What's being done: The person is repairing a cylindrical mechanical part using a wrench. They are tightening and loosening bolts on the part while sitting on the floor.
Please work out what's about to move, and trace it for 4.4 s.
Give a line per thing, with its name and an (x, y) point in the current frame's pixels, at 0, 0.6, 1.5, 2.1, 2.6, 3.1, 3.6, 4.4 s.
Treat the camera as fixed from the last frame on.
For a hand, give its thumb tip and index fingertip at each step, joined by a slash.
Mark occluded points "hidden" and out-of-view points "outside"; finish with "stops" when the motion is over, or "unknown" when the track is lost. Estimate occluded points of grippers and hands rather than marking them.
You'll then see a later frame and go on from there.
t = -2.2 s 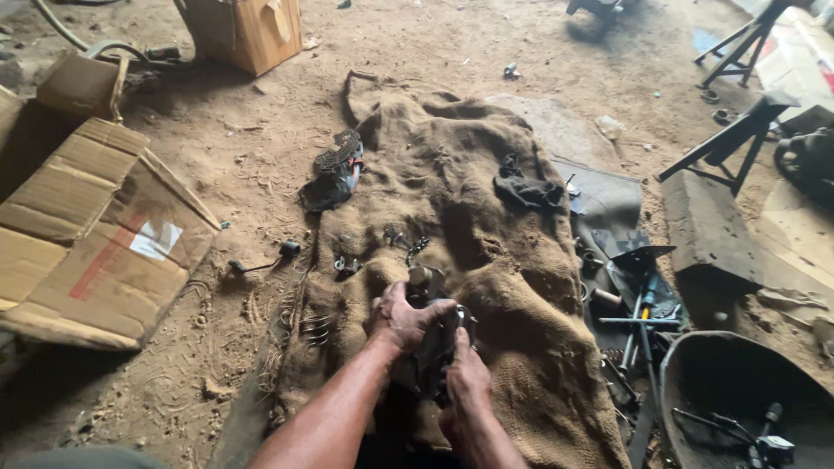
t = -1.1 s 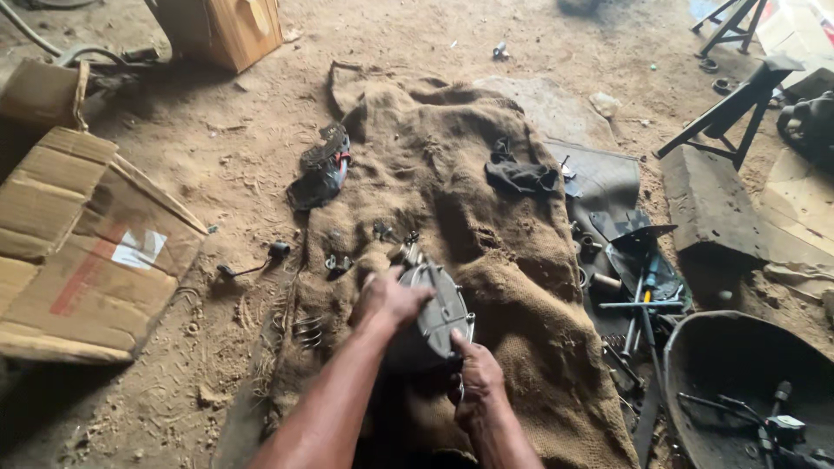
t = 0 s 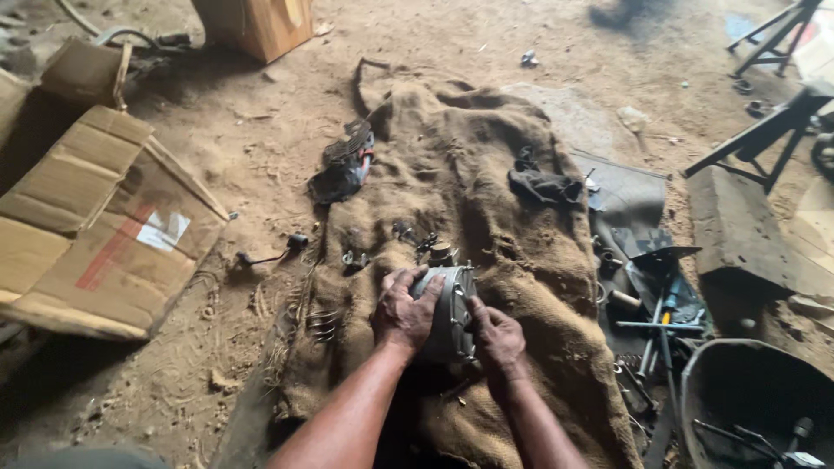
cylindrical grey metal housing: (443, 314) (444, 313) (472, 325) (478, 321) (475, 302) (481, 303) (478, 304) (487, 310)
silver offset ring wrench: (469, 302) (469, 283) (506, 344) (541, 255) (571, 270) (557, 268) (544, 282) (535, 257)
left hand: (439, 281)/(422, 270) (435, 278)/(420, 271) (476, 317)/(453, 288) (486, 318)/(467, 281) (503, 333)/(456, 257) (502, 341)/(463, 261) (499, 340)/(460, 263) (507, 356)/(470, 269)
right hand: (475, 300)/(463, 316) (470, 280)/(467, 297) (488, 378)/(506, 356) (536, 227)/(525, 246) (566, 258)/(554, 271) (556, 253)/(543, 259) (530, 272)/(523, 276) (533, 251)/(524, 257)

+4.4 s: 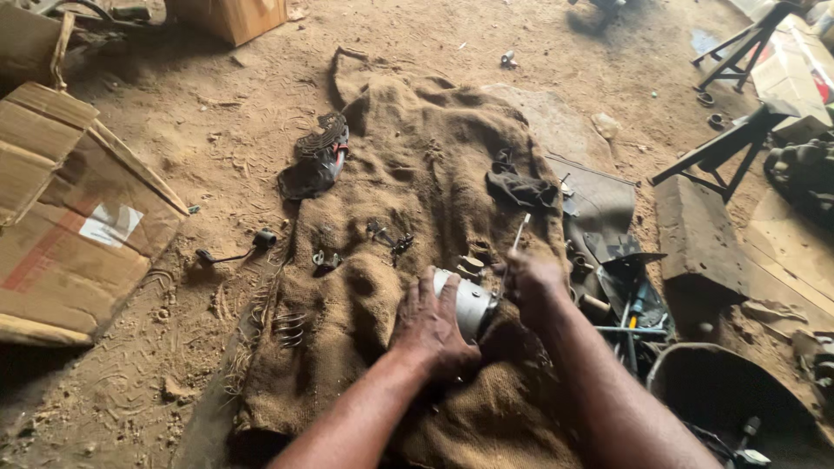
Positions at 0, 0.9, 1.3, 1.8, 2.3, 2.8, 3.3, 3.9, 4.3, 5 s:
cylindrical grey metal housing: (464, 310) (464, 306) (463, 306) (464, 302) (461, 310) (465, 303) (472, 305) (460, 331) (459, 327) (463, 324)
silver offset ring wrench: (512, 258) (535, 297) (535, 307) (515, 327) (509, 290) (518, 298) (521, 287) (512, 305) (515, 303) (505, 308)
left hand: (482, 356)/(448, 268) (483, 347)/(455, 271) (482, 351)/(447, 269) (481, 346)/(449, 268) (483, 340)/(451, 269) (484, 347)/(454, 267) (487, 355)/(456, 270) (440, 293)/(434, 279) (434, 284)/(434, 283) (437, 281)/(432, 291)
right hand: (511, 252)/(502, 258) (511, 304)/(503, 301) (517, 302)/(508, 302) (491, 321)/(489, 320) (496, 293)/(490, 290) (493, 306)/(490, 302) (516, 273)/(507, 289) (511, 321)/(507, 330) (507, 322)/(504, 335) (502, 320)/(500, 338)

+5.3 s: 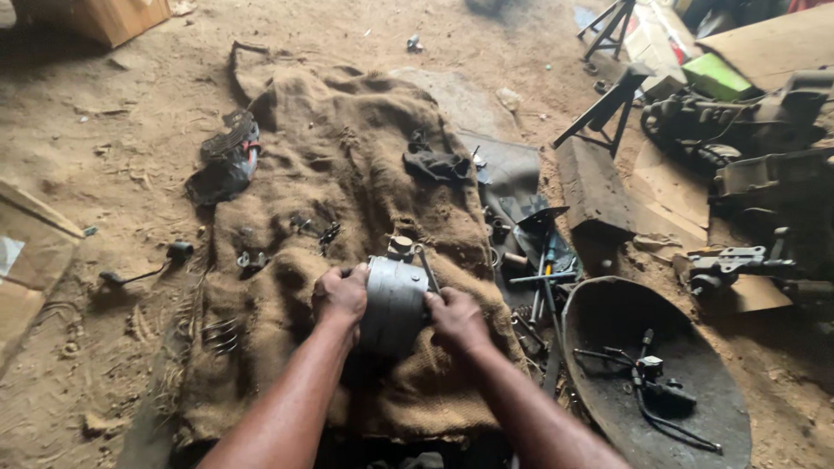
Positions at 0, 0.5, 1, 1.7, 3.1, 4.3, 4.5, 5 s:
cylindrical grey metal housing: (394, 304) (393, 303) (394, 303) (391, 301) (386, 305) (386, 321) (397, 287) (393, 305)
silver offset ring wrench: (430, 279) (518, 217) (532, 208) (472, 229) (350, 220) (354, 264) (336, 325) (348, 310)
left hand: (366, 267)/(361, 276) (364, 265)/(360, 274) (363, 265)/(361, 278) (371, 270)/(352, 276) (380, 279)/(342, 261) (377, 281)/(356, 272) (375, 290)/(358, 270) (381, 283)/(353, 260)
right hand: (432, 297)/(434, 304) (509, 212)/(495, 225) (515, 209)/(502, 216) (463, 226)/(455, 224) (340, 223)/(340, 218) (346, 278)/(350, 272) (345, 332)/(332, 308) (475, 278)/(475, 261)

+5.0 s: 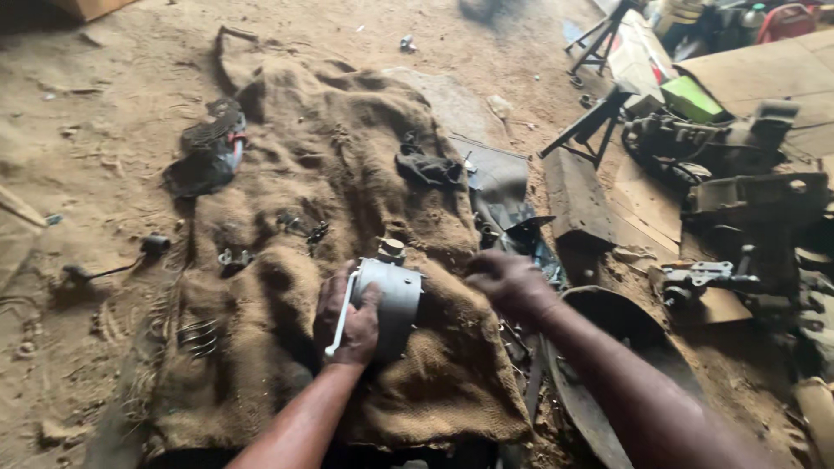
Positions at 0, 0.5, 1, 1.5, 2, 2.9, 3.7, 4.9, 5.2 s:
cylindrical grey metal housing: (388, 307) (383, 285) (361, 292) (364, 288) (361, 295) (358, 289) stops
silver offset ring wrench: (343, 313) (335, 293) (282, 264) (276, 265) (276, 270) (270, 257) (268, 253) stops
long T-handle socket wrench: hidden (530, 288) (522, 272) (567, 226) (559, 297) (521, 294) (506, 290) (497, 294) (500, 277)
left hand: (377, 285)/(348, 261) (420, 297)/(341, 259) (335, 248)/(323, 250) (319, 242)/(307, 243) (316, 252)/(309, 249) (315, 247)/(316, 243) (316, 240)/(321, 238) (312, 243)/(304, 243) (310, 241)/(294, 244)
right hand: (471, 281)/(471, 265) (505, 334)/(513, 316) (505, 278)/(510, 295) (617, 255)/(604, 259) (619, 298)/(606, 298) (576, 313)/(572, 307) (568, 319)/(561, 311) (594, 298)/(591, 316) (619, 284)/(605, 290)

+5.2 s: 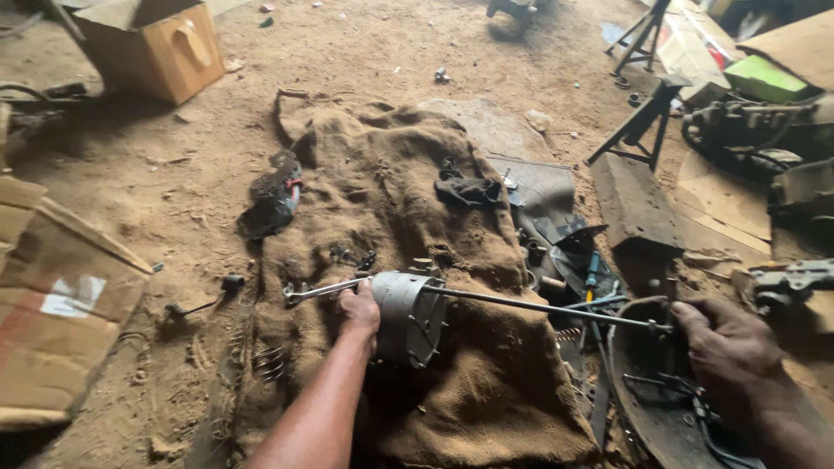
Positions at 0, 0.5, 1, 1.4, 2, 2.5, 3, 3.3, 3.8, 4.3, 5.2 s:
cylindrical grey metal housing: (407, 319) (402, 323) (403, 321) (406, 324) (403, 327) (407, 338) (433, 332) (424, 316) (426, 313) (412, 327) (421, 327)
silver offset ring wrench: (326, 289) (319, 296) (311, 292) (311, 295) (309, 299) (318, 308) (386, 318) (384, 323) (378, 318) (383, 303) (421, 384)
long T-handle socket wrench: (547, 309) (538, 311) (528, 301) (533, 305) (539, 312) (543, 344) (607, 341) stops
left hand: (364, 279)/(350, 282) (357, 285)/(354, 289) (342, 270)/(335, 298) (351, 277)/(335, 297) (345, 276)/(328, 291) (352, 285)/(345, 292) (401, 299)/(401, 290) (390, 313)/(392, 293) (403, 323)/(386, 300) (388, 322)/(391, 320) (364, 243)/(365, 250)
right hand: (684, 314)/(669, 320) (668, 346)/(642, 302) (627, 359)/(609, 293) (626, 312)/(632, 300) (643, 299)/(626, 306) (649, 367)/(634, 356) (618, 331)/(639, 312) (407, 393)/(391, 325) (370, 303)/(366, 299) (392, 316)/(388, 310) (416, 404)/(413, 383)

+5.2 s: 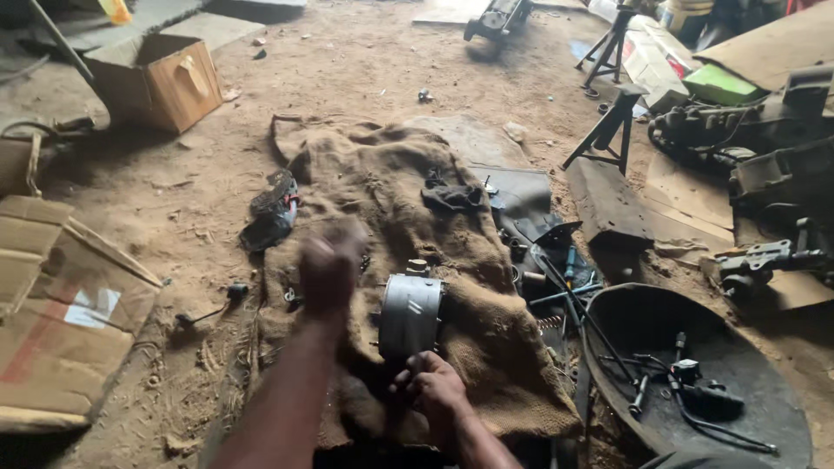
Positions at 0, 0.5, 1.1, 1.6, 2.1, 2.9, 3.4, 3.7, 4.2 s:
silver offset ring wrench: (413, 365) (484, 349) (455, 357) (446, 352) (434, 334) (430, 345) (447, 349) (433, 287) (439, 278)
left hand: (353, 233)/(354, 241) (349, 135)/(347, 140) (348, 95)/(340, 95) (367, 129)/(353, 108) (413, 364)/(427, 274) (419, 335)/(422, 275) (425, 347)/(418, 277) (357, 300)/(358, 297) (346, 298)/(346, 311)
right hand: (410, 382)/(406, 364) (482, 354)/(465, 359) (463, 359)/(448, 369) (453, 346)/(443, 360) (441, 328)/(429, 341) (441, 336)/(432, 358) (433, 322)/(427, 325) (431, 293)/(421, 291) (438, 269)/(434, 280)

